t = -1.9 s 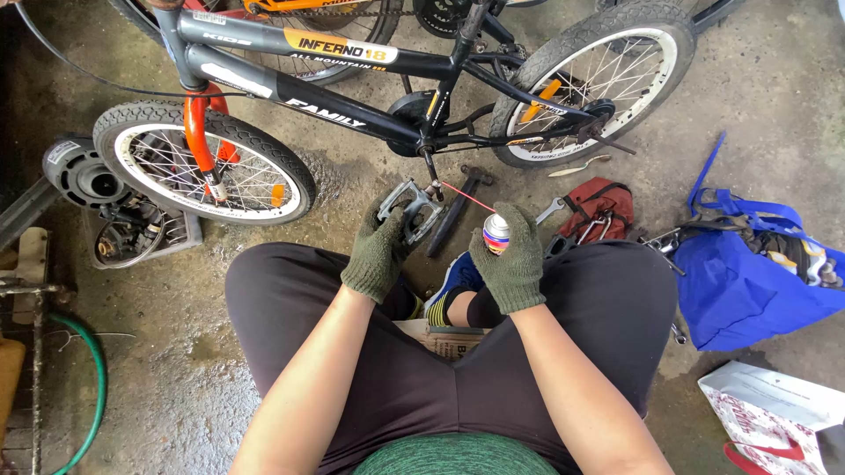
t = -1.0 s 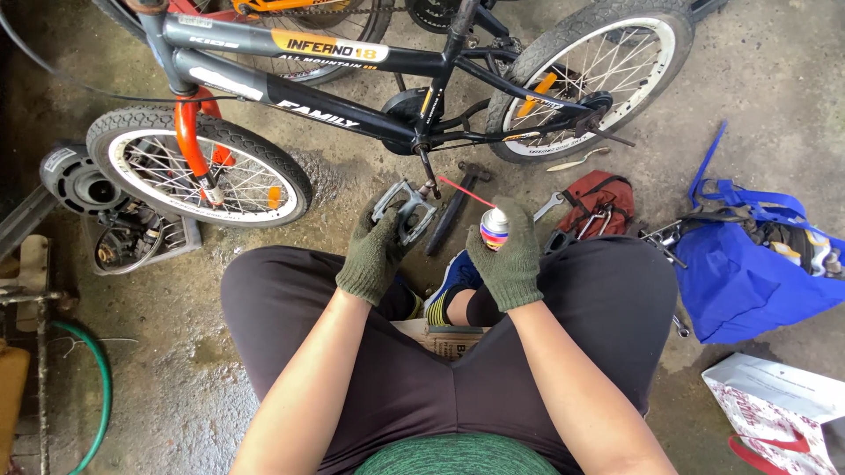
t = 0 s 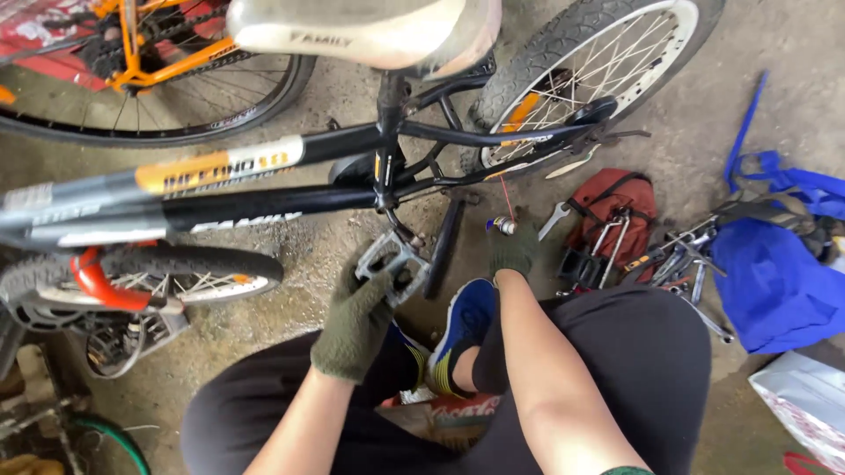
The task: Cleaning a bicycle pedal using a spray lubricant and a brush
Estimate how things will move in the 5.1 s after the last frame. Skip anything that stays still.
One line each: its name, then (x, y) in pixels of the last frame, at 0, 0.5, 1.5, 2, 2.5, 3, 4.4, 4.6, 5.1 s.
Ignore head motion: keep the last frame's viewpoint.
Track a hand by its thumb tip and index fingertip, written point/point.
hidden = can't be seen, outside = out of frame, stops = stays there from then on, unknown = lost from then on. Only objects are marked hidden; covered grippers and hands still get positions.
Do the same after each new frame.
gray metal bicycle pedal: (393, 269) (460, 253) (426, 263) (341, 278) (265, 342) (253, 364) (393, 318) (391, 315) (381, 311)
old white toothbrush: (570, 164) (570, 164) (610, 187) (484, 225) (373, 286) (377, 276) (447, 294) (476, 285) (485, 303)
left hand: (388, 273)/(373, 240) (450, 260)/(446, 230) (421, 266)/(410, 243) (340, 282)/(318, 264) (258, 342)/(228, 326) (258, 355)/(221, 325) (398, 336)/(370, 294) (397, 329)/(368, 291) (386, 326)/(359, 283)
right hand: (510, 217)/(510, 216) (638, 209)/(648, 210) (577, 208)/(603, 194) (472, 252)/(486, 225) (381, 320)/(381, 311) (386, 315)/(386, 302) (460, 333)/(461, 310) (481, 320)/(484, 297) (497, 353)/(499, 320)

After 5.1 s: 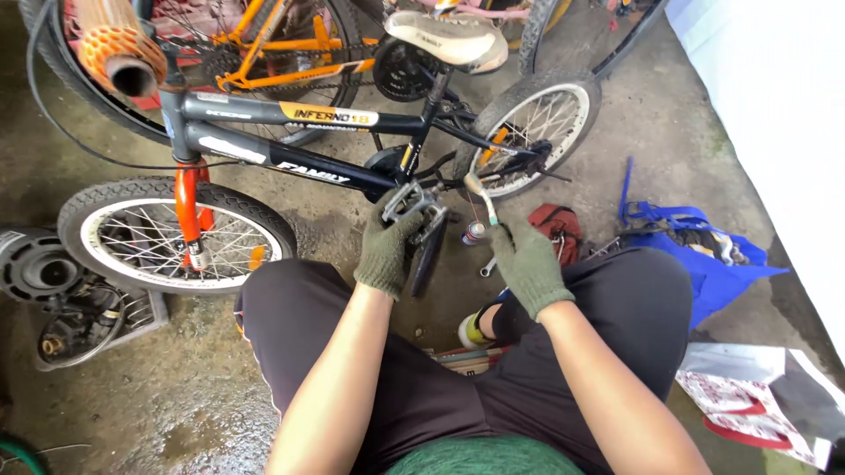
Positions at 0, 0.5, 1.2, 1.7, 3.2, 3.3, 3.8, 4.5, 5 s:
gray metal bicycle pedal: (413, 211) (425, 200) (433, 234) (437, 231) (441, 261) (442, 266) (436, 274) stops
old white toothbrush: (487, 205) (495, 187) (492, 198) (499, 221) (490, 241) (488, 246) (482, 254) (475, 256) (473, 256)
left hand: (418, 216)/(398, 194) (425, 199)/(404, 182) (456, 241)/(422, 210) (456, 230)/(412, 214) (448, 261)/(418, 240) (449, 266)/(423, 250) (444, 273)/(419, 259) (443, 274)/(420, 263) (440, 278)/(417, 264)
right hand: (496, 233)/(496, 218) (504, 211)/(503, 197) (500, 218)/(500, 213) (508, 245)/(510, 222) (497, 269)/(497, 249) (496, 270)/(491, 253) (496, 273)/(492, 254) (487, 273)/(487, 264) (480, 274)/(486, 272)

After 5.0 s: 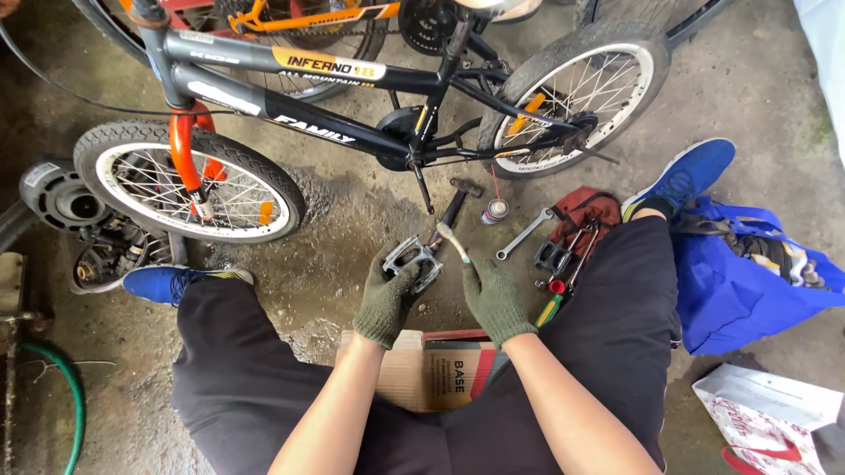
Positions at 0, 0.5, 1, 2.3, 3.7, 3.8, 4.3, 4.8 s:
gray metal bicycle pedal: (412, 264) (409, 264) (406, 266) (402, 268) (402, 263) (401, 260) (381, 266) (394, 274)
old white toothbrush: (457, 247) (453, 248) (453, 249) (457, 250) (443, 262) (449, 256) (442, 253) (449, 257)
left hand: (416, 267)/(396, 248) (412, 266)/(393, 247) (407, 267)/(384, 248) (398, 269)/(383, 249) (411, 270)/(392, 250) (406, 270)/(389, 250) (390, 272)/(362, 247) (386, 277)/(366, 251)
right hand: (461, 268)/(470, 265) (461, 269)/(466, 259) (457, 269)/(461, 263) (467, 268)/(468, 264) (449, 283)/(461, 281) (454, 281)/(468, 278) (454, 275)/(456, 265) (464, 273)/(466, 269)

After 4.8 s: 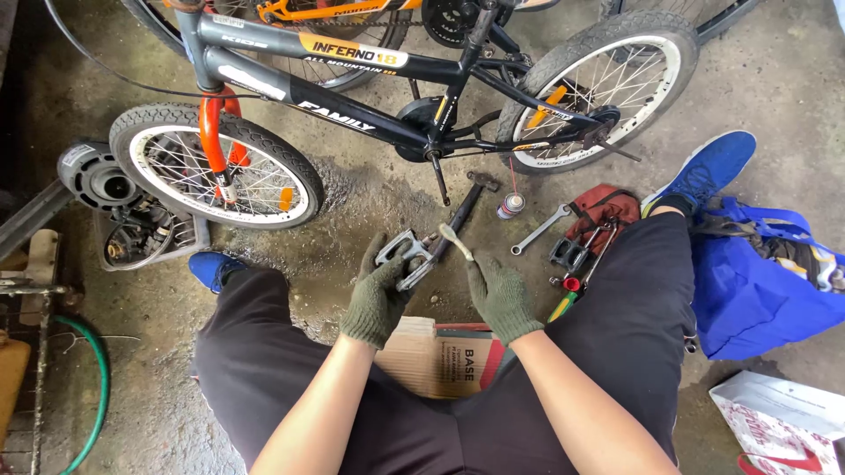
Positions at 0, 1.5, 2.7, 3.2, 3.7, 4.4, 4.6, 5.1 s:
gray metal bicycle pedal: (405, 260) (423, 251) (413, 233) (424, 216) (447, 267) (423, 297) (438, 272) (442, 272)
old white toothbrush: (461, 245) (465, 240) (471, 234) (477, 188) (496, 231) (435, 270) (448, 253) (460, 244)
left hand: (397, 262)/(378, 237) (418, 243)/(410, 232) (405, 227)/(395, 211) (427, 222)/(404, 194) (467, 316)/(427, 207) (418, 319)/(445, 260) (429, 299)/(455, 256) (442, 278)/(449, 247)
right hand: (475, 261)/(477, 258) (481, 257)/(478, 250) (460, 255)/(467, 238) (449, 227)/(454, 222) (460, 296)/(468, 252) (459, 302)/(453, 275) (473, 284)/(473, 256) (477, 277)/(480, 251)

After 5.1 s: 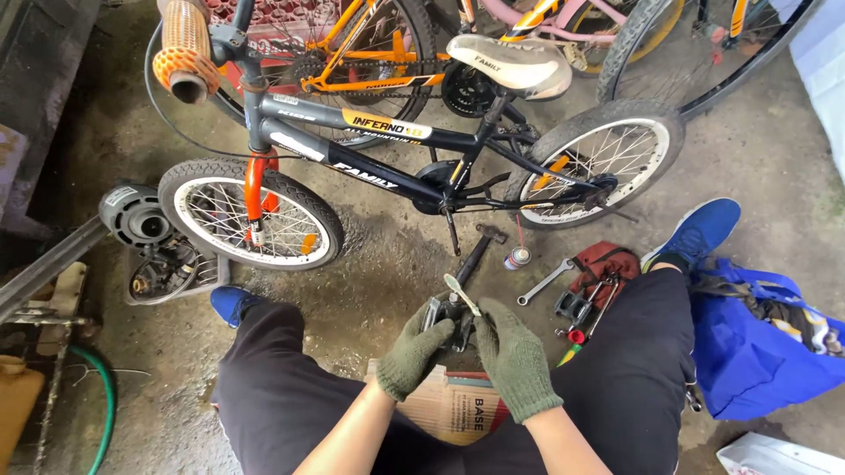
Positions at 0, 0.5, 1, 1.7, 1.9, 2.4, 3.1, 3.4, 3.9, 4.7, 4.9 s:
gray metal bicycle pedal: (449, 323) (444, 314) (446, 312) (445, 307) (445, 310) (443, 304) (444, 307) (448, 309) (445, 305) stops
old white toothbrush: (466, 298) (463, 303) (483, 283) (471, 286) (487, 277) (465, 287) (482, 282) (484, 278) (482, 282) (476, 285) (466, 285)
left hand: (449, 330)/(455, 300) (449, 320)/(451, 296) (449, 318)/(450, 296) (448, 313)/(449, 290) (449, 314)/(449, 289) (449, 309)/(448, 287) (451, 310)/(455, 291) (452, 316)/(453, 292) (447, 315)/(449, 301) (460, 300)/(458, 294) (457, 298)/(455, 295)
right hand: (482, 330)/(485, 305) (479, 320)/(476, 302) (496, 308)/(496, 294) (486, 308)/(488, 292) (495, 300)/(501, 285) (474, 307)/(478, 292) (496, 302)/(498, 288) (496, 301)/(498, 286) (494, 307)/(497, 291) (487, 307)/(491, 292) (477, 307)/(480, 290)

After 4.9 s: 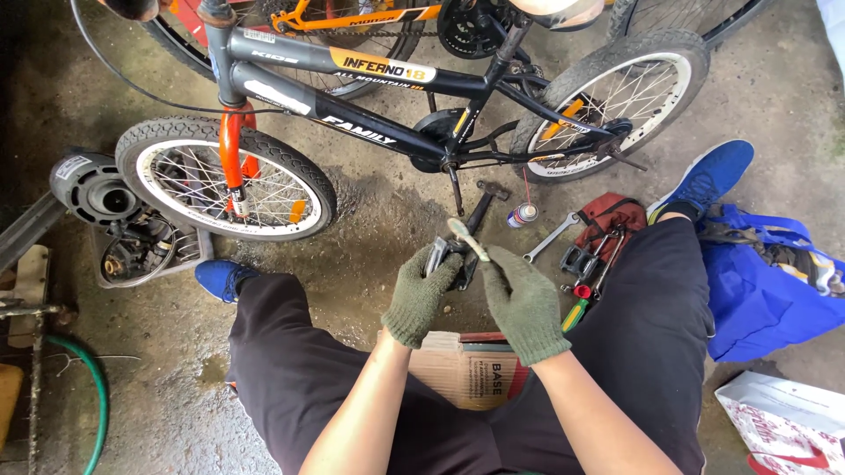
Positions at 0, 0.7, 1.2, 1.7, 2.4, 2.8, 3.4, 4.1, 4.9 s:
gray metal bicycle pedal: (452, 261) (443, 259) (439, 264) (441, 266) (441, 260) (433, 251) (439, 252) (422, 251) (439, 268)
old white toothbrush: (473, 244) (480, 243) (473, 249) (470, 250) (493, 234) (493, 235) (483, 235) (473, 261) (482, 242)
left hand: (464, 258)/(460, 254) (448, 252)/(442, 248) (452, 253)/(442, 246) (447, 256)/(443, 256) (456, 258)/(448, 247) (440, 251)/(428, 225) (457, 262)/(447, 237) (440, 252)/(429, 232) (443, 253)/(440, 260)
right hand: (485, 267)/(488, 249) (492, 266)/(496, 247) (487, 272)/(491, 254) (484, 273)/(486, 256) (498, 263)/(502, 251) (501, 269)/(508, 253) (491, 265)/(489, 252) (487, 287)/(486, 279) (500, 266)/(500, 248)

